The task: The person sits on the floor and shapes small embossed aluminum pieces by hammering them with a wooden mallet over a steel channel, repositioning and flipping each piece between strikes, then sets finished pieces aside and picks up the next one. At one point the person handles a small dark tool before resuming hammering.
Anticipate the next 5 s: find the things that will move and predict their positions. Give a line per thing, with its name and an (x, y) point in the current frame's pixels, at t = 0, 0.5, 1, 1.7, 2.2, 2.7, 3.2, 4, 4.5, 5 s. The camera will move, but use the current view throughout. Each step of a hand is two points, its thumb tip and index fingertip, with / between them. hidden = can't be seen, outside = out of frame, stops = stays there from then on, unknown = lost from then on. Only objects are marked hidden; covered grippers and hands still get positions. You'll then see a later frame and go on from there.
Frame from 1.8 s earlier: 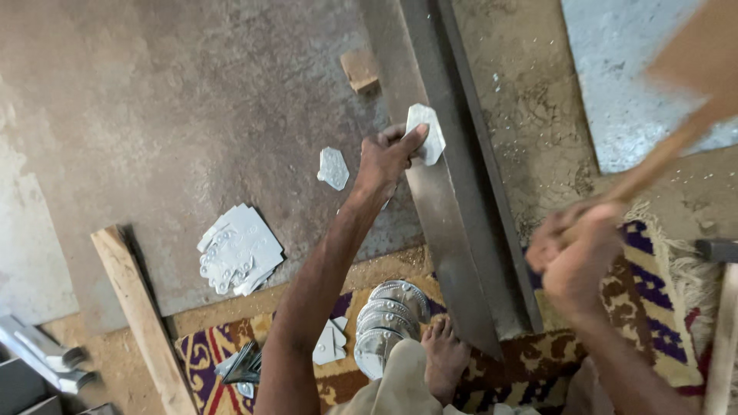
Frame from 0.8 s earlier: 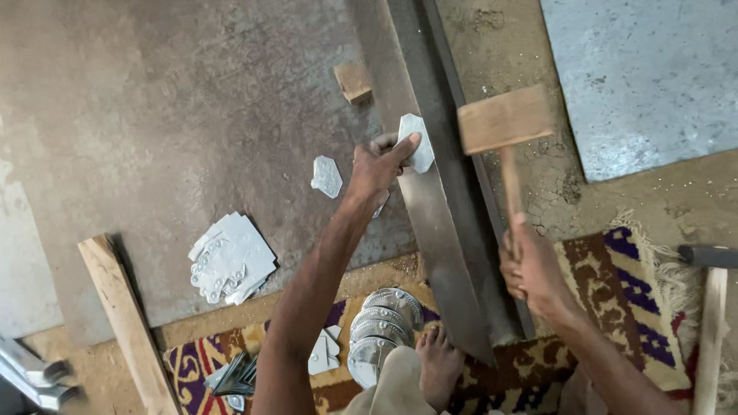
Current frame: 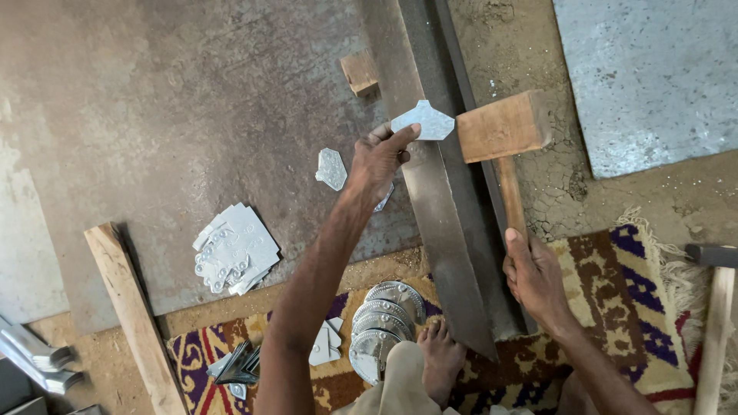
wooden mallet: (505, 159) (482, 160) (638, 183) (684, 167) (551, 121) (510, 166) (514, 161) (704, 158) (515, 122) (701, 86)
left hand: (416, 128)/(415, 129) (412, 126)/(417, 127) (411, 129)/(419, 130) (412, 127)/(420, 129) (412, 131)/(419, 133) (416, 133)/(415, 140) (410, 128)/(417, 139) (414, 129)/(422, 139) (414, 133)/(422, 140) (414, 133)/(422, 146)
right hand: (514, 235)/(510, 257) (503, 240)/(500, 257) (550, 247)/(542, 265) (606, 209)/(570, 226) (553, 202)/(535, 238) (502, 239)/(510, 258) (514, 232)/(517, 255) (613, 200)/(569, 224) (536, 193)/(517, 226) (579, 199)/(560, 213)

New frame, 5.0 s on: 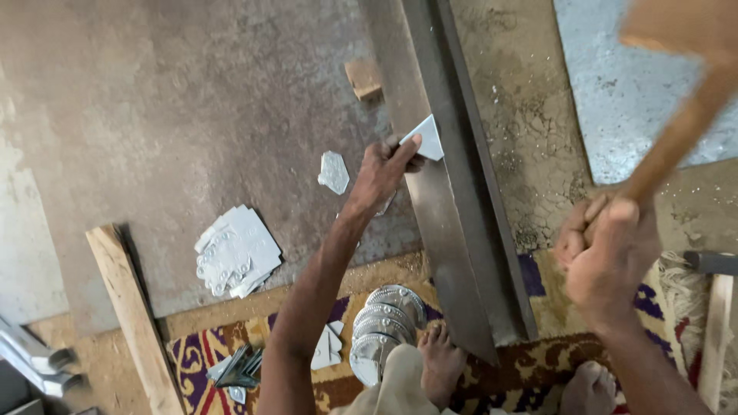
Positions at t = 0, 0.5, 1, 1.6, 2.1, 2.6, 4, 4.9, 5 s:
wooden mallet: (703, 98) (485, 138) (518, 161) (484, 135) (570, 123) (490, 182) (537, 181) (535, 187) (535, 187)
small aluminum corner piece: (426, 138) (425, 139) (429, 141) (419, 135) (419, 139) (283, 186) (287, 200) stops
small aluminum corner piece: (333, 172) (333, 172) (333, 172) (333, 172) (333, 172) (333, 172) (348, 173) (451, 203) (452, 209)
left hand: (417, 138)/(424, 151) (418, 139)/(425, 149) (422, 135)/(418, 132) (417, 135)/(413, 141) (420, 133)/(417, 142) (286, 191)/(283, 187) (361, 178)/(330, 175) (435, 225)/(430, 199) (430, 231)/(430, 206)
right hand: (582, 207)/(562, 220) (562, 192)/(538, 218) (506, 231)/(511, 252) (534, 209)/(525, 228) (540, 205)/(523, 235) (496, 246)/(507, 281) (530, 246)/(538, 261) (438, 237)/(473, 177) (439, 242)/(477, 183)

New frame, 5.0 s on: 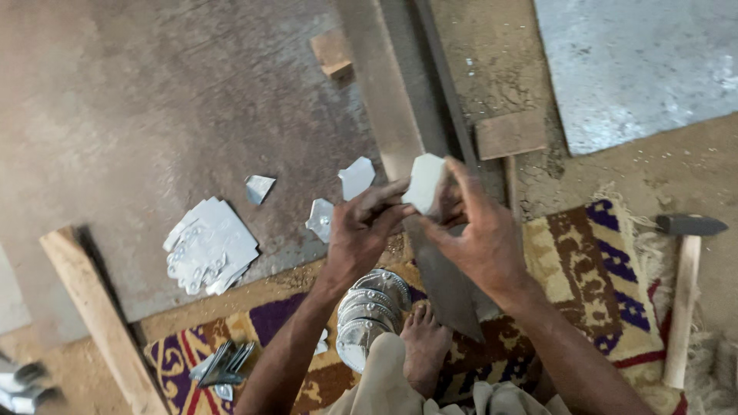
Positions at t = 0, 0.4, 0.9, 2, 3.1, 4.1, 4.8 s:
wooden mallet: (510, 159) (510, 159) (510, 159) (517, 135) (453, 135) (691, 105) (526, 106)
small aluminum corner piece: (426, 184) (436, 191) (387, 121) (397, 116) stops
left hand: (406, 211)/(406, 184) (416, 214)/(413, 190) (372, 115)/(372, 115) (395, 111)/(401, 109) (397, 110)/(402, 112) (398, 117)/(402, 121) (400, 116)/(404, 123)
right hand: (416, 221)/(451, 157) (413, 228)/(444, 166) (507, 203)/(530, 180) (524, 203)/(521, 219) (506, 205)/(493, 217) (584, 182)/(546, 207) (538, 194)/(512, 220)

